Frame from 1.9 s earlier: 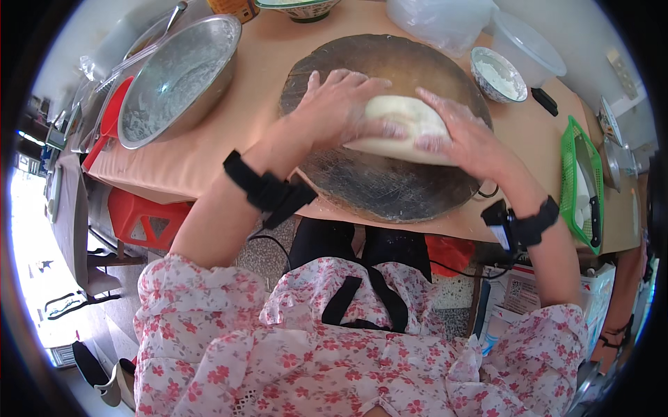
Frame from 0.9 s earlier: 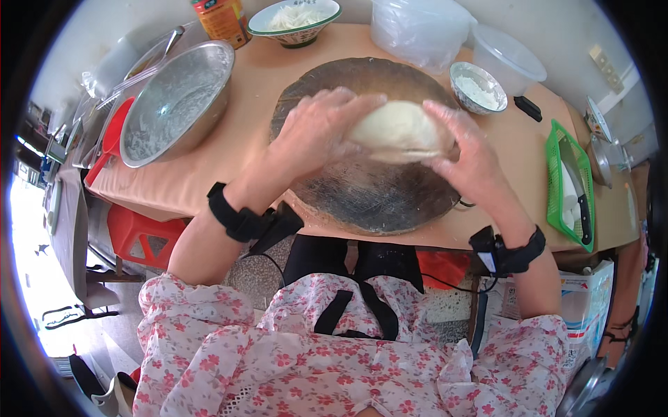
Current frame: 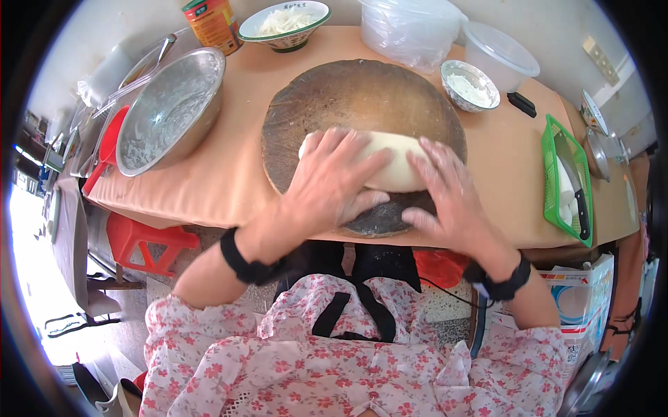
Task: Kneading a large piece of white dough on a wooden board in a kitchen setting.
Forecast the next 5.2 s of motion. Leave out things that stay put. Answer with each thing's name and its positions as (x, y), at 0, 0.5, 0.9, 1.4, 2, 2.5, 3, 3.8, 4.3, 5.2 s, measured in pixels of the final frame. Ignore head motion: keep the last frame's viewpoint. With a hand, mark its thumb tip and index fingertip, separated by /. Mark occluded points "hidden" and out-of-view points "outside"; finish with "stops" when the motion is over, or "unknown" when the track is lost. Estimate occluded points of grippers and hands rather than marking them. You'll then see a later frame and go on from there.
white dough log: (376, 161) (384, 125) (375, 166) (368, 158) (368, 188) (378, 149) (370, 157) (379, 136) (357, 191) (362, 177)
left hand: (381, 200)/(389, 148) (397, 113)/(382, 88) (379, 208)/(387, 154) (391, 174)/(376, 120) (375, 227)/(377, 178) (390, 144)/(374, 102) (385, 155)/(376, 132) (390, 112)/(372, 96) (364, 250)/(367, 197) (354, 212)/(365, 166)
right hand: (405, 215)/(414, 154) (405, 113)/(410, 92) (405, 216)/(414, 162) (398, 180)/(404, 130) (399, 237)/(405, 189) (398, 147)/(403, 117) (387, 153)/(390, 123) (392, 106)/(391, 95) (370, 249)/(379, 194) (378, 213)/(380, 161)

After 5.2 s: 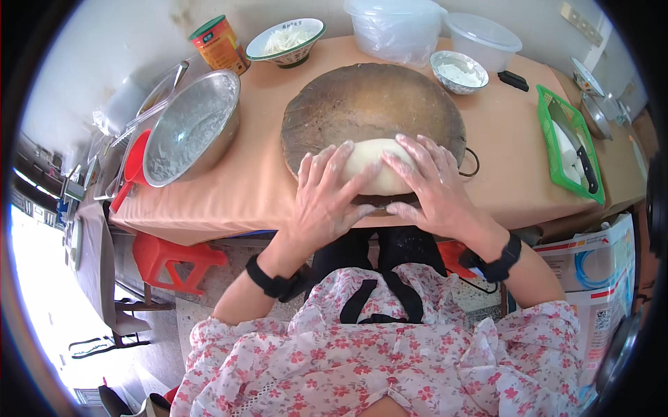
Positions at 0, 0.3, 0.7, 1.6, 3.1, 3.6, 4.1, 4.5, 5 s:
white dough log: (374, 167) (380, 165) (370, 129) (372, 151) (367, 173) (374, 137) (364, 167) (372, 142) (378, 152)
left hand: (371, 201)/(374, 155) (357, 196)/(356, 140) (344, 159)/(342, 108) (372, 136)/(368, 122) (382, 212)/(370, 164) (383, 129)/(366, 109) (343, 190)/(342, 137) (350, 171)/(345, 125) (378, 136)/(374, 123)
right hand: (392, 199)/(387, 150) (408, 194)/(404, 141) (409, 158)/(400, 107) (378, 131)/(379, 122) (376, 226)/(383, 165) (382, 115)/(385, 109) (398, 189)/(392, 150) (413, 161)/(400, 121) (381, 126)/(384, 120)

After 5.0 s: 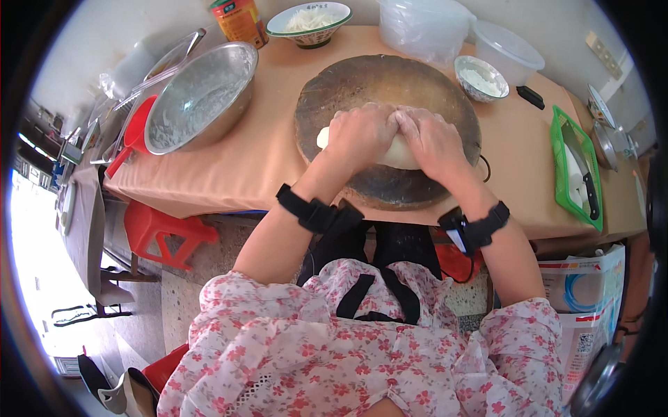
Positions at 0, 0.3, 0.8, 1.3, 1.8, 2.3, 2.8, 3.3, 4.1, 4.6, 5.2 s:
white dough log: (391, 146) (386, 175) (397, 124) (380, 168) (388, 134) (387, 153) (421, 101) (433, 96) (424, 114) (383, 145) (381, 131)
left hand: (394, 130)/(390, 117) (394, 210)/(391, 166) (393, 94)/(386, 97) (395, 199)/(392, 158) (400, 128)/(386, 102) (370, 182)/(386, 130) (402, 114)/(403, 73) (368, 150)/(359, 118) (371, 143)/(360, 114) (359, 126)/(343, 100) (358, 116)/(340, 93)
right hand: (399, 121)/(402, 114) (397, 214)/(406, 170) (399, 94)/(399, 96) (398, 206)/(403, 163) (403, 122)/(404, 103) (404, 190)/(410, 135) (448, 128)/(454, 82) (447, 114)/(453, 71) (436, 114)/(440, 84) (389, 201)/(382, 159) (397, 158)/(401, 118)

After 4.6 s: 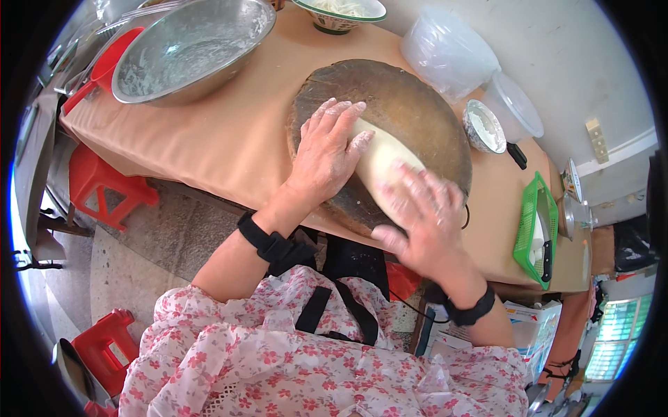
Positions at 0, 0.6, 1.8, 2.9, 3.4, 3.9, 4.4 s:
white dough log: (386, 169) (387, 153) (379, 159) (408, 135) (393, 151) (380, 189) (393, 146)
left hand: (364, 139)/(358, 105) (367, 128)/(357, 96) (388, 131)/(375, 122) (401, 159)/(411, 112) (407, 129)/(395, 124) (379, 223)/(399, 181) (405, 114)/(390, 104)
right hand: (376, 229)/(381, 184) (397, 187)/(411, 146) (406, 151)/(404, 133) (414, 171)/(431, 119) (408, 125)/(402, 126) (375, 238)/(409, 188) (411, 109)/(402, 111)

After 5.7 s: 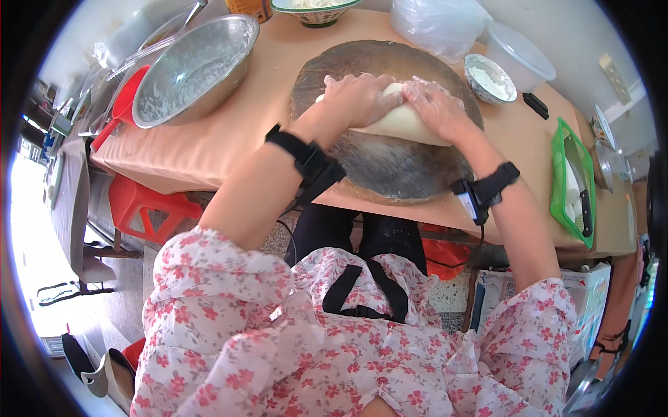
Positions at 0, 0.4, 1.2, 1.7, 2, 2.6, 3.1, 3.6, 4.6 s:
white dough log: (392, 117) (382, 170) (394, 128) (379, 171) (388, 131) (391, 130) (377, 154) (391, 126) (379, 162)
left hand: (403, 97)/(390, 81) (384, 212)/(390, 169) (402, 128)/(393, 97) (392, 214)/(387, 158) (400, 126)/(388, 99) (394, 121)/(387, 102) (384, 183)/(388, 137) (396, 108)/(381, 89) (379, 200)/(385, 150)
right hand: (405, 89)/(409, 83) (409, 212)/(418, 171) (412, 113)/(411, 100) (402, 221)/(406, 175) (409, 125)/(411, 101) (410, 120)/(404, 102) (399, 178)/(403, 132) (402, 98)/(406, 89) (405, 199)/(406, 159)

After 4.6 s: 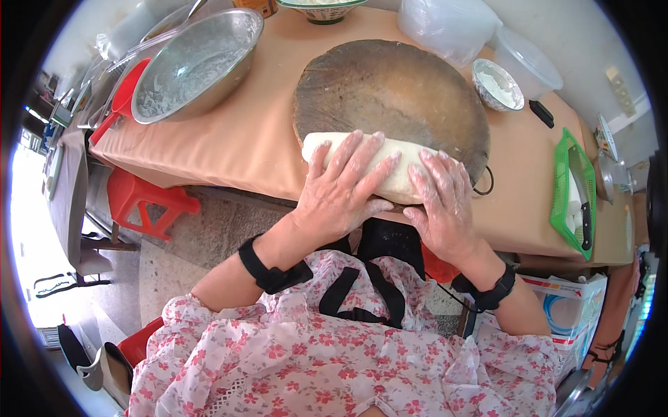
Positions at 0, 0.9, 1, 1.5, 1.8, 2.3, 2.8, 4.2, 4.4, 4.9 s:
white dough log: (383, 167) (390, 134) (384, 159) (399, 148) (432, 100) (430, 106) (422, 140) (423, 148) (424, 140) (386, 92)
left hand: (381, 205)/(389, 154) (395, 140)/(396, 106) (380, 188)/(397, 149) (366, 164)/(384, 115) (408, 111)/(420, 69) (447, 132)/(440, 87) (413, 213)/(442, 147) (399, 165)/(430, 116) (398, 160)/(423, 113) (385, 65)/(374, 44)
right hand: (407, 205)/(411, 164) (410, 149)/(413, 117) (410, 207)/(415, 167) (426, 182)/(430, 129) (463, 129)/(465, 85) (452, 86)/(444, 81) (435, 195)/(450, 150) (442, 185)/(452, 130) (454, 171)/(450, 116) (409, 66)/(413, 50)

